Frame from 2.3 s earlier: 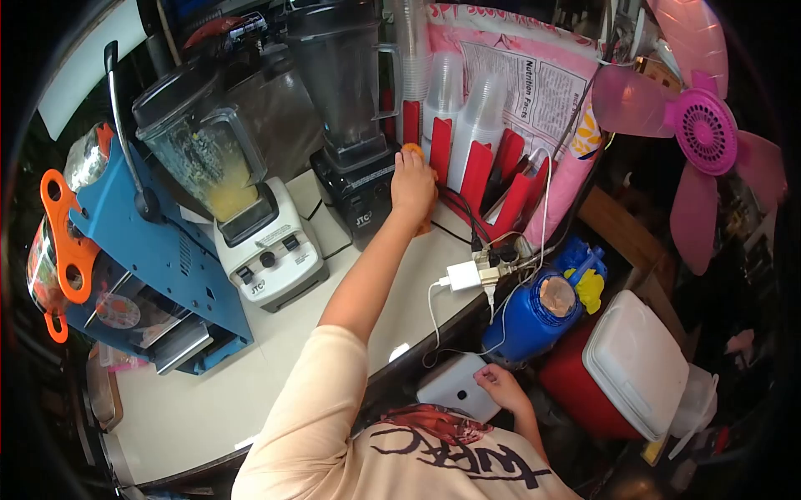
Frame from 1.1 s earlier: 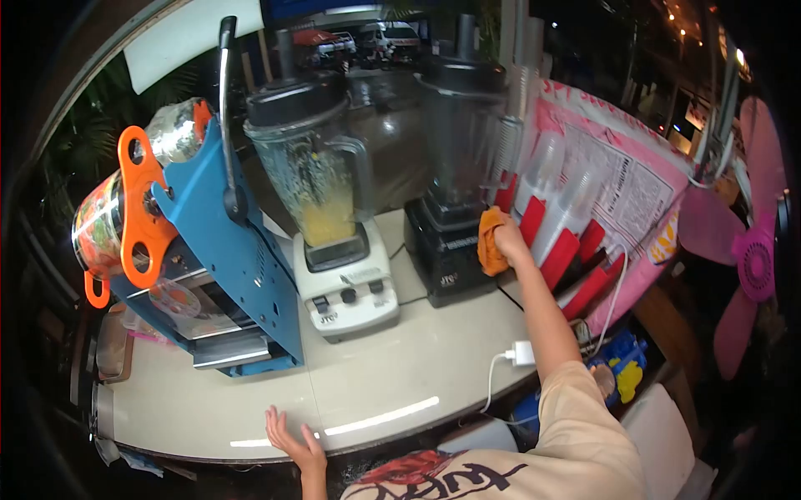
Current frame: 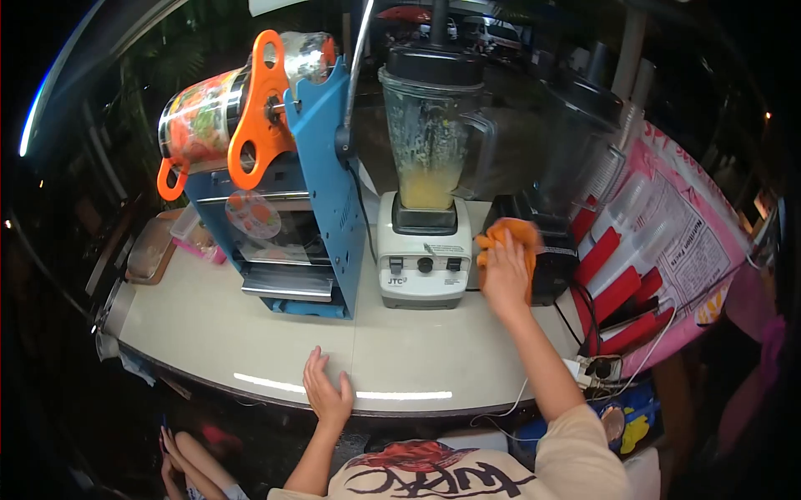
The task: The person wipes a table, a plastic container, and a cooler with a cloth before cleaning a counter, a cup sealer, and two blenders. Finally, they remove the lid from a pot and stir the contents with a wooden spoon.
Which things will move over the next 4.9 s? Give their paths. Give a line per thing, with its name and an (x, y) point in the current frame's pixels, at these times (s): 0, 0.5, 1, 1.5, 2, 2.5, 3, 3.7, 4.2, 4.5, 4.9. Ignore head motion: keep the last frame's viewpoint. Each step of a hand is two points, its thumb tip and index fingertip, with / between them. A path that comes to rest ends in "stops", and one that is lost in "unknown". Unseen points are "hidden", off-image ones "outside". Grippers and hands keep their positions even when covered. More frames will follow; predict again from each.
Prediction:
orange cleaning cloth: (511, 240) (496, 217) (518, 294) (502, 235) (555, 256) (487, 254) (474, 248) (392, 246) (466, 254) (458, 255) (447, 255)
left hand: (342, 376)/(326, 358) (334, 380)/(328, 369) (338, 380)/(333, 372) (335, 380)/(330, 373) (333, 380)/(328, 371) (337, 378)/(334, 372) (331, 361)/(296, 333) (329, 315)/(288, 282) (317, 362)/(289, 336) stops
right hand: (491, 262)/(494, 247) (478, 231)/(478, 214) (530, 307)/(525, 294) (516, 263)/(504, 242) (569, 260)/(565, 247) (501, 185)/(514, 114) (491, 182)/(491, 130) (395, 264)/(384, 247) (459, 230)/(457, 219) (454, 189)/(447, 190) (420, 277)/(419, 253)

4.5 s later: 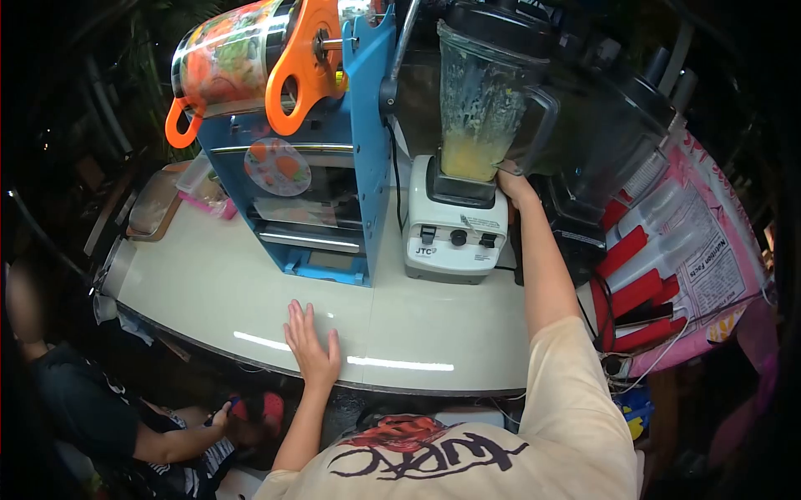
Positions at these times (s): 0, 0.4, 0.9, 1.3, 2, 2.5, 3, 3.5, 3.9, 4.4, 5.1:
orange cleaning cloth: (496, 232) (488, 232) (414, 198) (417, 182) (437, 233) (530, 239) (518, 258) (507, 273) (531, 184) (595, 267) (520, 262)
left hand: (330, 334)/(308, 305) (331, 334)/(310, 305) (321, 333)/(299, 308) (320, 336)/(307, 315) (326, 339)/(319, 320) (329, 339)/(323, 321) (332, 337)/(329, 323) (336, 339)/(336, 326) (330, 336)/(330, 326) (333, 338)/(335, 331) unknown
right hand: (492, 162)/(484, 161) (457, 252)/(458, 225) (407, 153)/(412, 129) (408, 185)/(413, 150) (434, 237)/(423, 209) (542, 224)/(565, 218) (485, 160)/(486, 156) (516, 248)/(518, 235) (518, 223)/(521, 208) (577, 284)/(578, 277) (526, 274)/(536, 249)

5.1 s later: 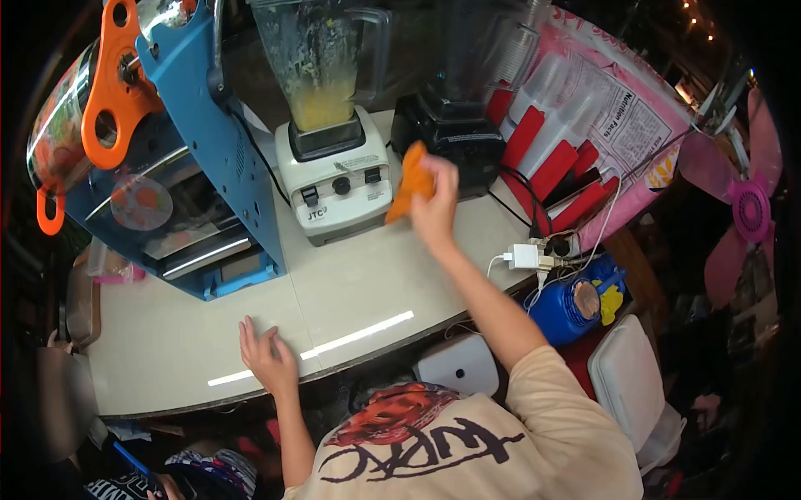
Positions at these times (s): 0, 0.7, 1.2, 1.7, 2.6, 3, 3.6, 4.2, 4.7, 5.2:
orange cleaning cloth: (412, 182) (406, 227) (374, 231) (279, 246) (353, 255) (455, 221) (331, 375) (232, 335) (238, 296) (244, 262)
right hand: (424, 192)/(423, 163) (420, 216)/(417, 201) (377, 236)/(396, 208) (285, 261)/(271, 250) (368, 272)/(355, 261) (446, 241)/(446, 218) (324, 360)/(306, 351) (377, 330)/(369, 322) (375, 339)/(366, 332) (378, 339)/(367, 332)

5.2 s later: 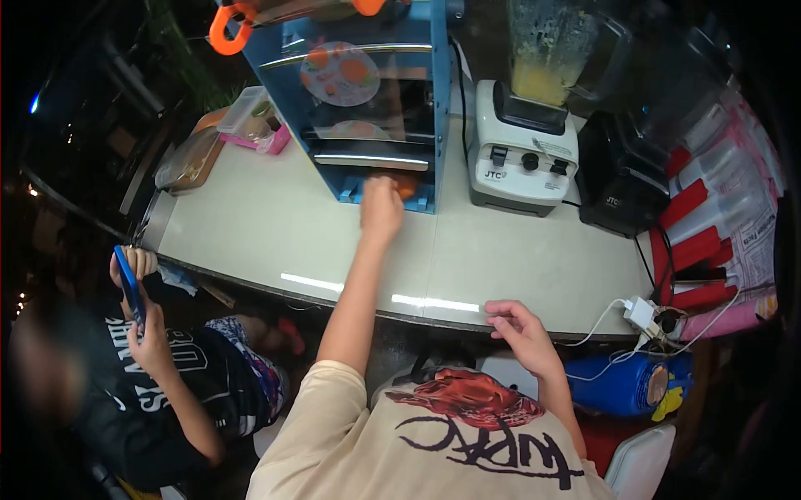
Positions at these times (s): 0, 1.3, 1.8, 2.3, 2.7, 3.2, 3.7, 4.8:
orange cleaning cloth: (400, 186) (363, 187) (368, 245) (370, 185) (395, 217) (397, 229) (257, 250) (235, 250)
left hand: (393, 191)/(395, 183) (358, 189)/(351, 185) (348, 238)/(347, 232) (410, 182)/(407, 171) (423, 201)/(425, 191) (415, 244)/(423, 231) (258, 248)/(252, 232) (251, 236)/(238, 228)
right hand: (498, 319)/(491, 308) (517, 354)/(511, 344) (509, 343)/(502, 335) (500, 355)/(493, 346) (493, 355)/(485, 348) (489, 353)/(482, 345) (516, 333)/(508, 329) (527, 349)/(516, 345)

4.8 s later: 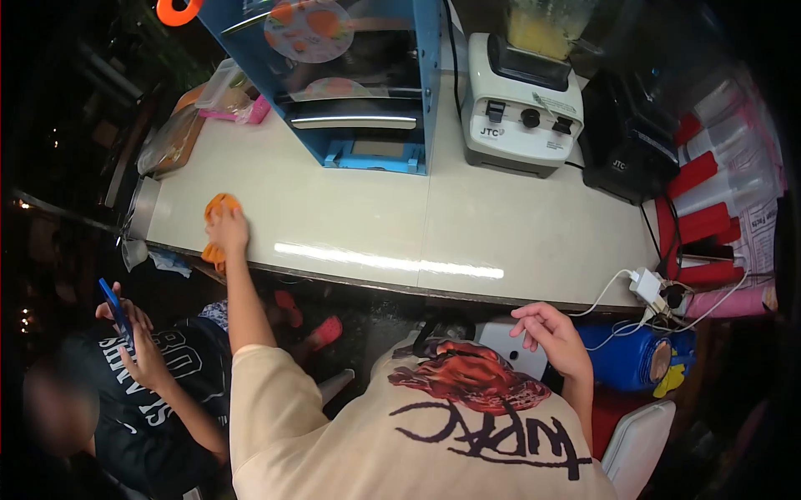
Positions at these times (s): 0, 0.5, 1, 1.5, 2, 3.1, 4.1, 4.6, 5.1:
orange cleaning cloth: (220, 225) (570, 213) (579, 247) (645, 267) (656, 403) (665, 355) stops
left hand: (236, 209)/(222, 202) (586, 237)/(600, 216) (582, 261)/(590, 268) (638, 281)/(654, 293) (612, 347)/(641, 315) (554, 322)/(550, 320) (484, 403)/(481, 398) (503, 479)/(500, 473) (487, 499)/(485, 491)
right hand: (529, 321)/(518, 316) (560, 356)/(551, 348) (571, 397)/(566, 387) (588, 381)/(583, 371) (673, 405)/(682, 400) (416, 423)/(412, 427) (398, 497)/(395, 486) outside outside

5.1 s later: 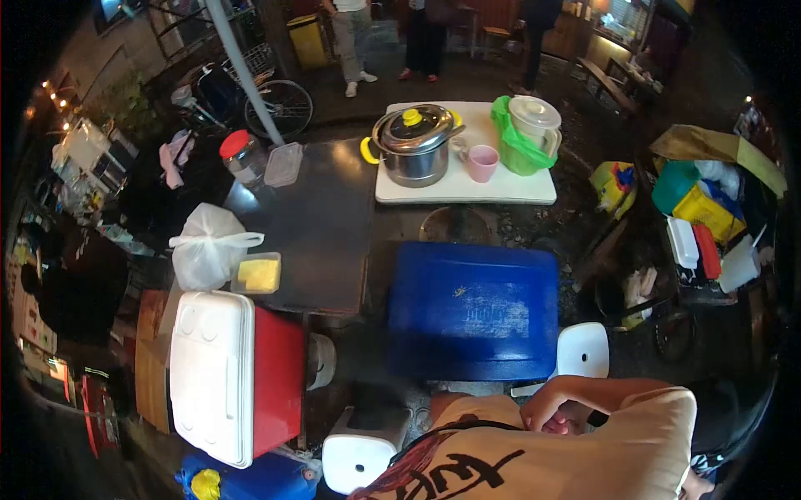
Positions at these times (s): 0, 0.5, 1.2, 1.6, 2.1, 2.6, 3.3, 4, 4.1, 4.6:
lidded plastic pitcher in a green bag: (527, 134) (527, 134) (554, 133) (371, 143) (214, 178) (223, 193) stops
steel pot lid with yellow knob: (413, 126) (413, 126) (413, 126) (413, 126) (413, 126) (413, 126) (506, 82) (510, 152) stops
steel pot with yellow handles: (413, 150) (413, 150) (413, 150) (413, 150) (413, 150) (413, 150) (413, 150) (414, 145) (414, 145) (363, 174)
wooden spoon: (456, 130) (456, 130) (456, 130) (456, 130) (456, 130) (456, 130) (456, 130) (456, 130) (421, 137) (383, 143)
left hand: (395, 452)/(398, 451) (407, 396)/(398, 392) (394, 357)/(388, 355) (324, 315)/(325, 314) (219, 316)/(223, 321) (218, 304)/(228, 313) (360, 153)/(360, 154) (380, 137)/(376, 141) (382, 137)/(376, 140) (325, 173)/(313, 174)
right hand: (535, 441)/(553, 439) (546, 178)/(553, 176) (588, 148)/(588, 126) (427, 120)/(421, 110) (224, 175)/(223, 162) (273, 155)/(275, 135) (508, 76)/(500, 67) (446, 109)/(449, 112) (437, 133)/(445, 134) (398, 151)/(402, 152)

